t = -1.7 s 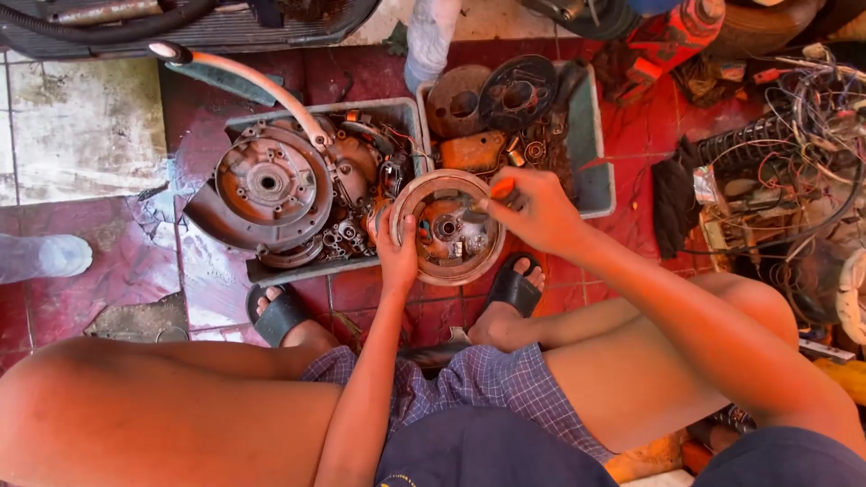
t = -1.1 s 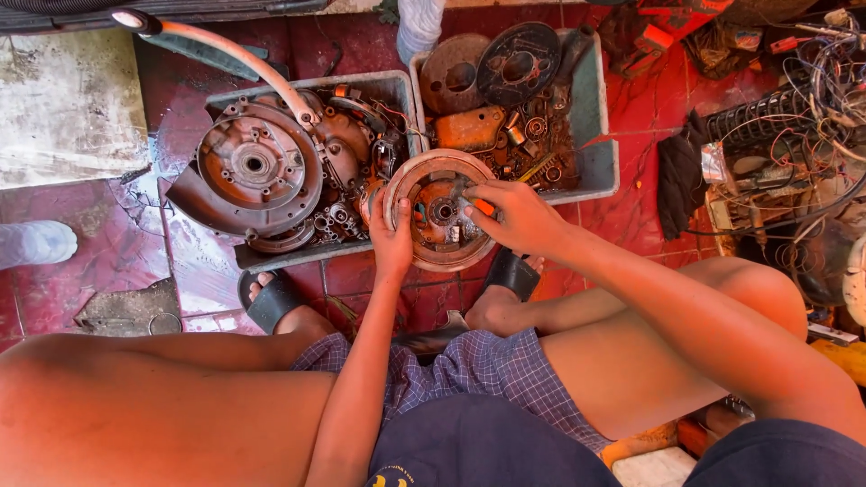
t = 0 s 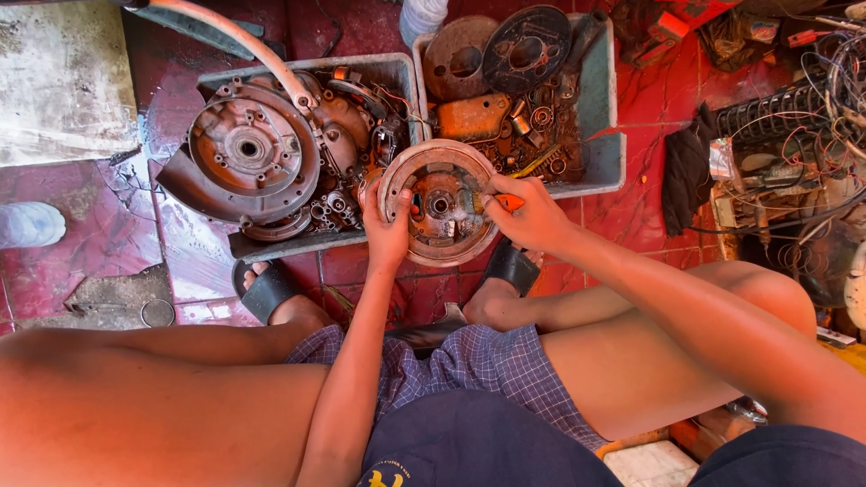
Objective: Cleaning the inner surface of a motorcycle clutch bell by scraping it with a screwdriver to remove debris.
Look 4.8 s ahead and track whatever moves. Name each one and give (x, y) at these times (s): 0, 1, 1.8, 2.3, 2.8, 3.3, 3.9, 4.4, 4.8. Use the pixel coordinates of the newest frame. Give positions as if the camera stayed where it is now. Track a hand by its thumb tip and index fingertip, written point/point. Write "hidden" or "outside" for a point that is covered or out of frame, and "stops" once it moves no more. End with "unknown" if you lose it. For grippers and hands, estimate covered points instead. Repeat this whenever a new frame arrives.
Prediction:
orange-handled screwdriver: (502, 202) (487, 194) (460, 248) (460, 252) (458, 218) (460, 210) (453, 220) (453, 221) (449, 228)
left hand: (402, 190)/(385, 175) (423, 193)/(400, 174) (421, 192)/(404, 176) (424, 199)/(403, 182) (411, 195)/(398, 190) (403, 197)/(398, 195) (409, 186)/(397, 185) (411, 187)/(393, 185) (405, 193)/(389, 192)
right hand: (488, 196)/(488, 207) (477, 188)/(480, 196) (456, 247)/(455, 248) (455, 250)/(462, 256) (448, 216)/(463, 228) (447, 206)/(444, 217) (440, 222)/(435, 227) (442, 223)/(450, 233) (446, 228)/(456, 232)

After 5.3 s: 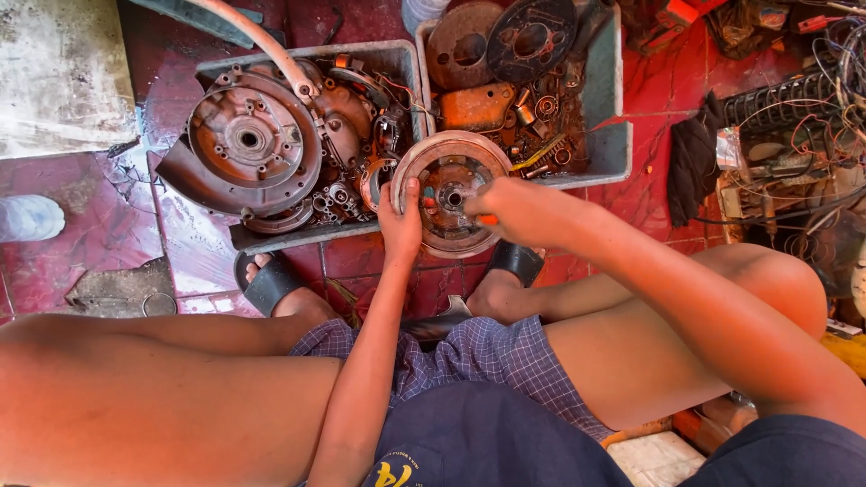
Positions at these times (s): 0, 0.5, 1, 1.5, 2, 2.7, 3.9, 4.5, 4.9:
orange-handled screwdriver: (484, 218) (501, 199) (512, 208) (502, 203) (498, 210) (600, 194) (502, 224) (495, 225) (494, 238)
right hand: (485, 220)/(482, 226) (496, 205)/(486, 212) (485, 225)/(487, 206) (472, 231)/(484, 208) (463, 234)/(485, 205) (553, 219)/(580, 199) (502, 230)/(498, 229) (483, 228)/(488, 228) (487, 234)/(487, 233)

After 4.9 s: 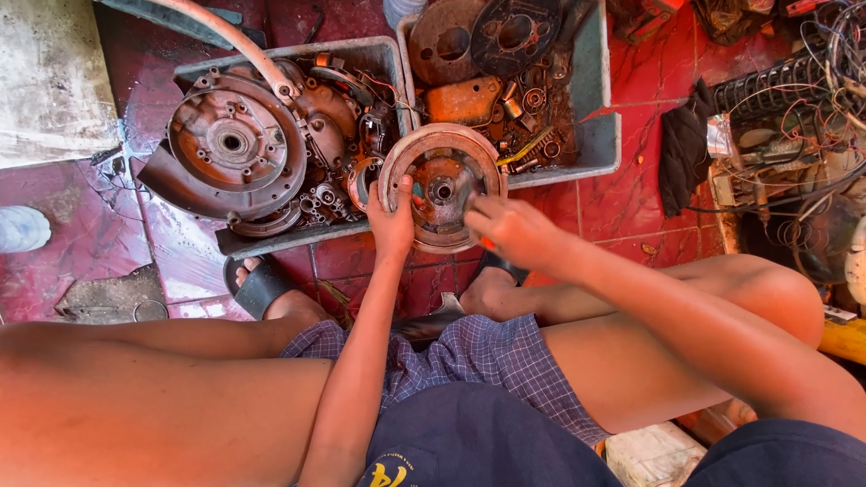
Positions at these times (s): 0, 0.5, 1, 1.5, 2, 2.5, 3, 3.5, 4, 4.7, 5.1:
round metal clutch bell: (441, 188) (442, 186) (442, 185) (438, 187) (437, 185) (437, 182) (441, 189) (439, 188) (444, 188) (437, 189) (410, 200)
orange-handled screwdriver: (483, 235) (488, 225) (483, 229) (476, 231) (475, 234) (475, 232) (471, 216) (479, 225) (467, 206) (471, 204) (456, 205)
left hand: (401, 178)/(401, 180) (403, 177)/(396, 174) (406, 177)/(381, 174) (399, 178)/(392, 173) (398, 175)/(393, 172) (395, 175)/(396, 177) (405, 177)/(376, 179) (401, 177)/(393, 172) (408, 178)/(408, 183) (401, 175)/(396, 178) (375, 186)/(364, 187)
right hand: (476, 231)/(475, 230) (478, 219)/(478, 218) (471, 228)/(477, 228) (465, 230)/(465, 228) (469, 229)/(462, 223) (472, 231)/(462, 224) (478, 227)/(464, 214) (480, 219)/(468, 211) (472, 211)/(459, 203) (464, 202)/(463, 199) (450, 203)/(442, 207)

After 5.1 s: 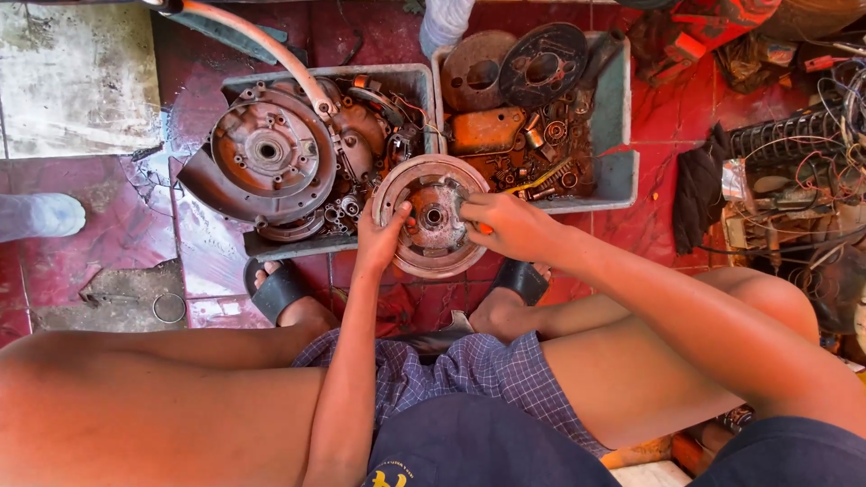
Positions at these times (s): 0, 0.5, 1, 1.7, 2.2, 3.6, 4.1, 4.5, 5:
orange-handled screwdriver: (480, 226) (485, 219) (475, 235) (480, 213) (472, 217) (461, 207) (460, 213) (473, 193) (479, 204)
left hand: (402, 201)/(390, 201) (410, 230)/(399, 214) (399, 234)/(392, 218) (419, 226)/(377, 207) (416, 230)/(411, 222) (426, 224)/(386, 211) (413, 227)/(408, 208) stops
right hand: (474, 223)/(467, 226) (467, 217)/(473, 220) (467, 243)/(465, 244) (467, 215)/(469, 208) (464, 227)/(462, 232) (437, 204)/(439, 201) (437, 214)/(439, 217) (458, 192)/(453, 194) (466, 203)/(459, 201)

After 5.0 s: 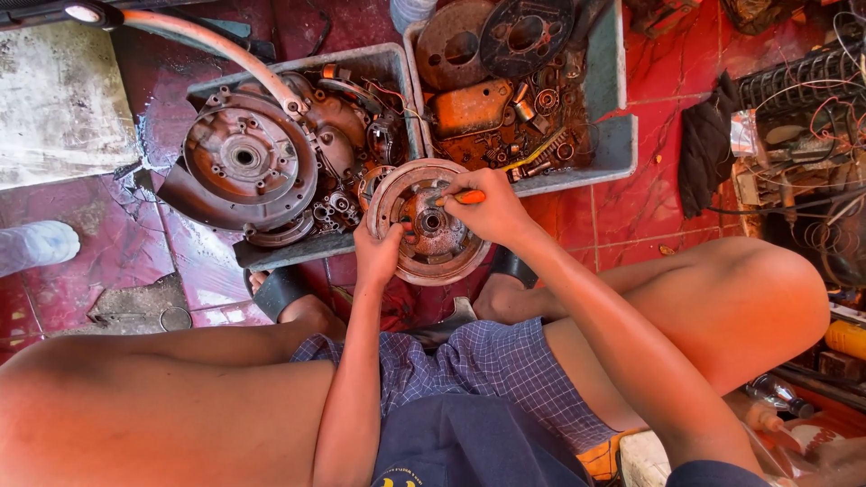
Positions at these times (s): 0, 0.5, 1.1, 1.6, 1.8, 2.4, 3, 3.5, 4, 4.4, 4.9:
orange-handled screwdriver: (463, 198) (449, 194) (439, 213) (440, 210) (440, 210) (440, 212) (441, 214) (445, 209) (462, 195) (461, 222) (469, 234)
right hand: (450, 198)/(442, 196) (438, 204)/(435, 204) (431, 220)/(430, 219) (426, 215)/(426, 216) (427, 214)/(427, 215) (426, 215)/(426, 216) (428, 215)/(429, 214) (430, 213)/(430, 218) (447, 199)/(447, 202) (451, 232)/(446, 234) (463, 245)/(457, 244)

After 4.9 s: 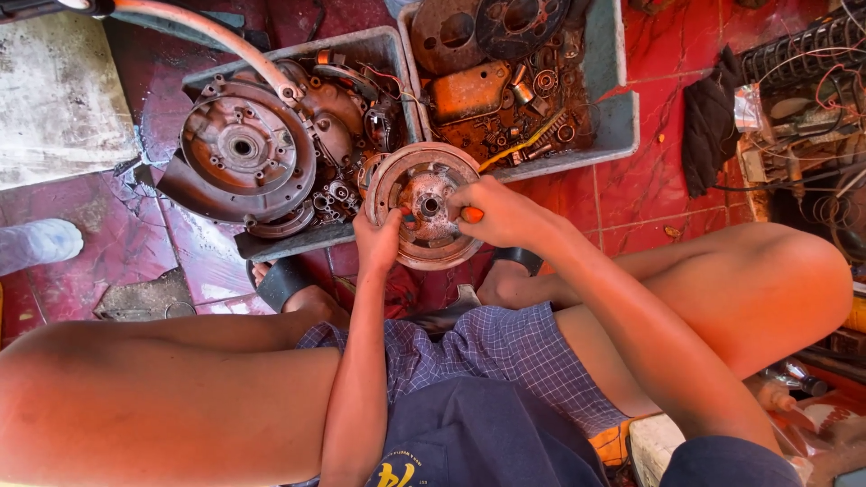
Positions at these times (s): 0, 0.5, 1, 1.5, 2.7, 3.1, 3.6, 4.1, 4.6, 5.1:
orange-handled screwdriver: (468, 214) (462, 190) (467, 186) (468, 191) (466, 183) (463, 186) (465, 181) (462, 193) stops
right hand: (462, 225)/(457, 224) (448, 187)/(439, 191) (451, 186)/(443, 186) (461, 195)/(466, 211) (453, 189)/(444, 188) (452, 203)/(445, 203) (452, 196)/(446, 193) (446, 200)/(443, 197) (449, 197)/(449, 178) (454, 201)/(447, 199)

